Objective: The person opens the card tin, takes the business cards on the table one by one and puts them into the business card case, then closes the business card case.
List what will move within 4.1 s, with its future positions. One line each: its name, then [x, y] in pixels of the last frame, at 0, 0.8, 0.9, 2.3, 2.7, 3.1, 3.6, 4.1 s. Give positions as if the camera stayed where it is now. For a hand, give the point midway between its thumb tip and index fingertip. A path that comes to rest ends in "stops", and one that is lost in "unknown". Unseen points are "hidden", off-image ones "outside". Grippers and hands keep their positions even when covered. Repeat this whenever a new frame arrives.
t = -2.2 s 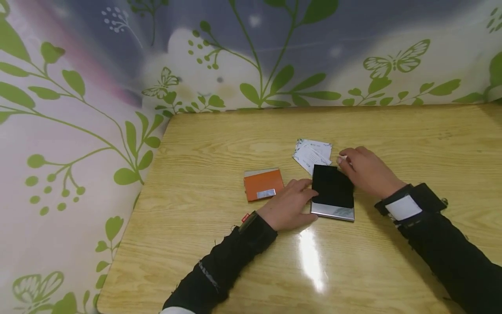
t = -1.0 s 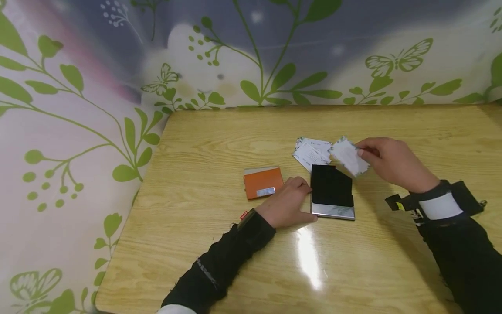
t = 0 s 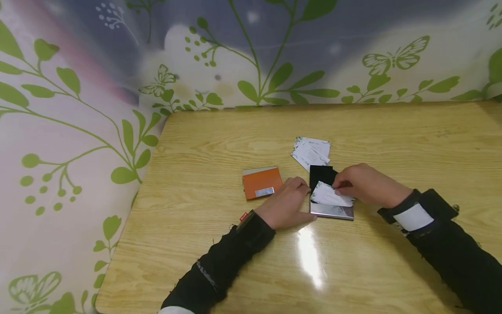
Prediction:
white business card with dark green corners: [307, 155] [307, 155] [308, 156] [329, 181] [329, 185] [331, 194] [327, 203] [329, 203]
right hand: [332, 190] [320, 165] [316, 158] [332, 171] [333, 177] [334, 184] [329, 190] [315, 147]

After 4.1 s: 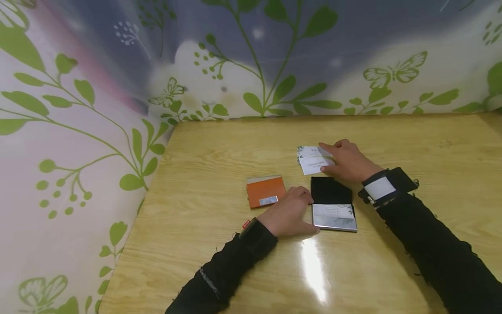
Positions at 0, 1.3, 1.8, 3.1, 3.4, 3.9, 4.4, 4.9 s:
white company logo business card: [315, 164] [336, 205] [331, 212] [332, 212] [332, 212] [332, 212] hidden hidden
white business card with green foliage frame: [311, 152] [311, 152] [311, 152] [317, 165] [325, 154] [338, 200] [337, 203] [333, 207]
right hand: [318, 156] [342, 196] [339, 208] [327, 170] [334, 155] [344, 188] [343, 194] [340, 197]

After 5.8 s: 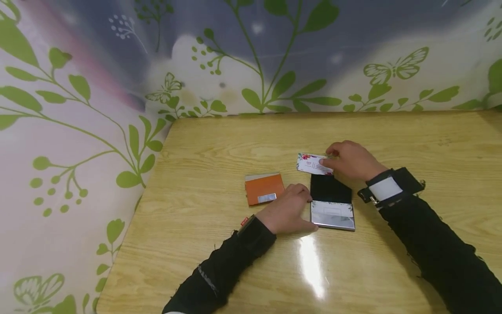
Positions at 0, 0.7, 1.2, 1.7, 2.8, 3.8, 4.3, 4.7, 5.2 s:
business card with red flowers: [315, 164] [331, 152] [334, 197] [331, 210] [332, 210] hidden hidden hidden hidden
business card with teal leaves: hidden [318, 161] [318, 161] [318, 161] [328, 158] [331, 210] stops
business card with blue-green leaf border: hidden hidden hidden hidden hidden [323, 159] [323, 159] [325, 157] [333, 180]
right hand: [321, 159] [334, 149] [336, 188] [332, 202] [336, 151] [337, 206] [331, 159] [333, 156] [344, 172]

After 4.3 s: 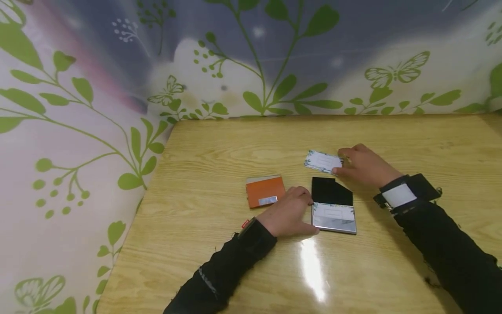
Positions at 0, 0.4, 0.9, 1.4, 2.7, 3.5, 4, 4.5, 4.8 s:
business card with blue-green leaf border: [324, 161] [326, 160] [334, 183] [333, 206] [333, 212] hidden hidden hidden hidden
white business card with green sprigs: hidden hidden [325, 161] [325, 161] [327, 161] [337, 198] [337, 198] [336, 209] [333, 214]
right hand: [332, 161] [334, 159] [345, 174] [342, 198] [332, 160] [345, 188] [345, 193] [343, 203] [341, 212]

